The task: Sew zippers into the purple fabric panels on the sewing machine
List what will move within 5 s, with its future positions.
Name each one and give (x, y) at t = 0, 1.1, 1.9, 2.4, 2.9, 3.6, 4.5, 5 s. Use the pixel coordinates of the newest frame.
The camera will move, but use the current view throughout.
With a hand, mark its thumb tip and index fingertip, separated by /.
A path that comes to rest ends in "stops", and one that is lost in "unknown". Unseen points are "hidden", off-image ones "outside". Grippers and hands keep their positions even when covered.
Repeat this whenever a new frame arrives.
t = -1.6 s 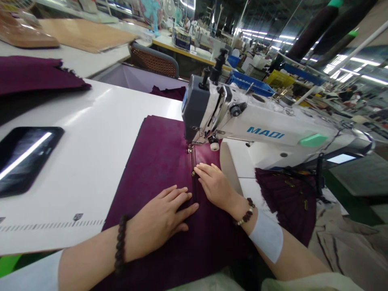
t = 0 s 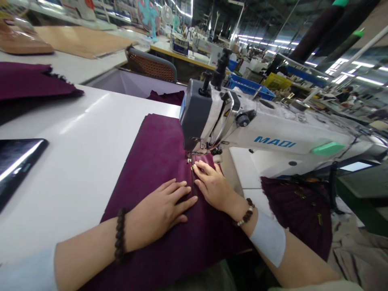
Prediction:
purple fabric panel with zipper: (178, 188) (175, 178) (173, 178) (173, 177) (173, 177) (175, 177) (174, 177) (173, 171)
left hand: (188, 216)/(198, 201) (186, 196)/(195, 186) (188, 198)/(192, 186) (188, 205)/(191, 185) (187, 204)/(192, 185) (188, 204)/(195, 186) (188, 202)/(195, 184) (188, 195)/(195, 179)
right hand: (197, 180)/(191, 167) (197, 171)/(191, 163) (195, 172)/(191, 165) (192, 176)/(191, 165) (196, 173)/(190, 164) (197, 172)/(191, 164) (195, 172)/(190, 163) (196, 167)/(191, 159)

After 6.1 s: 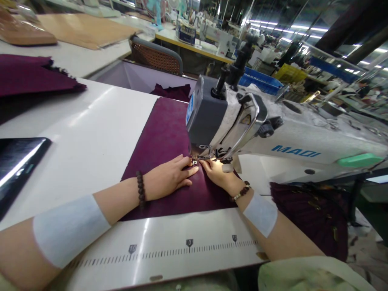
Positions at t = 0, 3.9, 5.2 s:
purple fabric panel with zipper: (177, 158) (245, 180) (234, 166)
left hand: (193, 182)/(199, 169) (198, 178)/(196, 167) (194, 167)/(199, 171)
right hand: (202, 161)/(199, 166) (197, 208)/(199, 179) unknown

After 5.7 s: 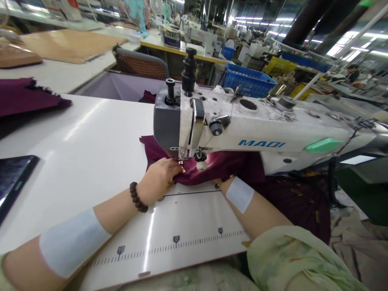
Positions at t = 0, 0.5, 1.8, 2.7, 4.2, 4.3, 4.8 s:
purple fabric panel with zipper: (215, 167) (220, 173) (205, 181) (200, 178) (199, 177) (199, 177) (196, 178)
left hand: (177, 172)/(184, 175) (184, 173)/(178, 177) (183, 193)/(175, 186) (183, 189)/(179, 170) stops

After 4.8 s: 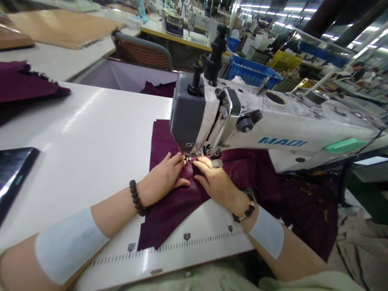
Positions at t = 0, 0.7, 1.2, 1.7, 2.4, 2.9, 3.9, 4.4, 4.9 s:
purple fabric panel with zipper: (205, 175) (206, 174) (206, 173) (206, 171) (217, 202) (207, 214) (202, 214) (210, 236) outside
left hand: (190, 183)/(188, 163) (191, 182)/(188, 164) (191, 179)/(189, 162) (190, 177)/(187, 160) (186, 179)/(187, 169) (188, 192)/(190, 170) (180, 194)/(184, 186) (158, 272)/(188, 262) outside
right hand: (197, 175)/(191, 163) (197, 174)/(191, 164) (196, 171)/(192, 162) (195, 170)/(191, 160) (204, 179)/(194, 172) (193, 189)/(192, 171) (193, 186)/(187, 181) outside/(196, 237) unknown

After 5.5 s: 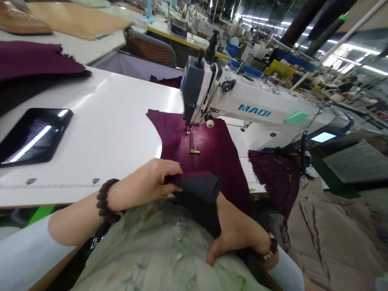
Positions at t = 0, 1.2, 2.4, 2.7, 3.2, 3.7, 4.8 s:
purple fabric panel with zipper: (201, 166) (206, 164) (193, 184) (192, 181) (192, 176) (189, 166) (192, 161)
left hand: (184, 186)/(182, 181) (194, 193)/(186, 201) (185, 189)/(190, 167) (186, 191)/(191, 169) (186, 184)/(189, 163) (186, 169)/(189, 151) (186, 175)/(190, 162)
right hand: (201, 265)/(193, 187) (212, 206)/(206, 187) (193, 163)/(189, 151) (194, 164)/(190, 152) (192, 158)/(190, 146) (189, 144)/(190, 134) (196, 165)/(190, 154)

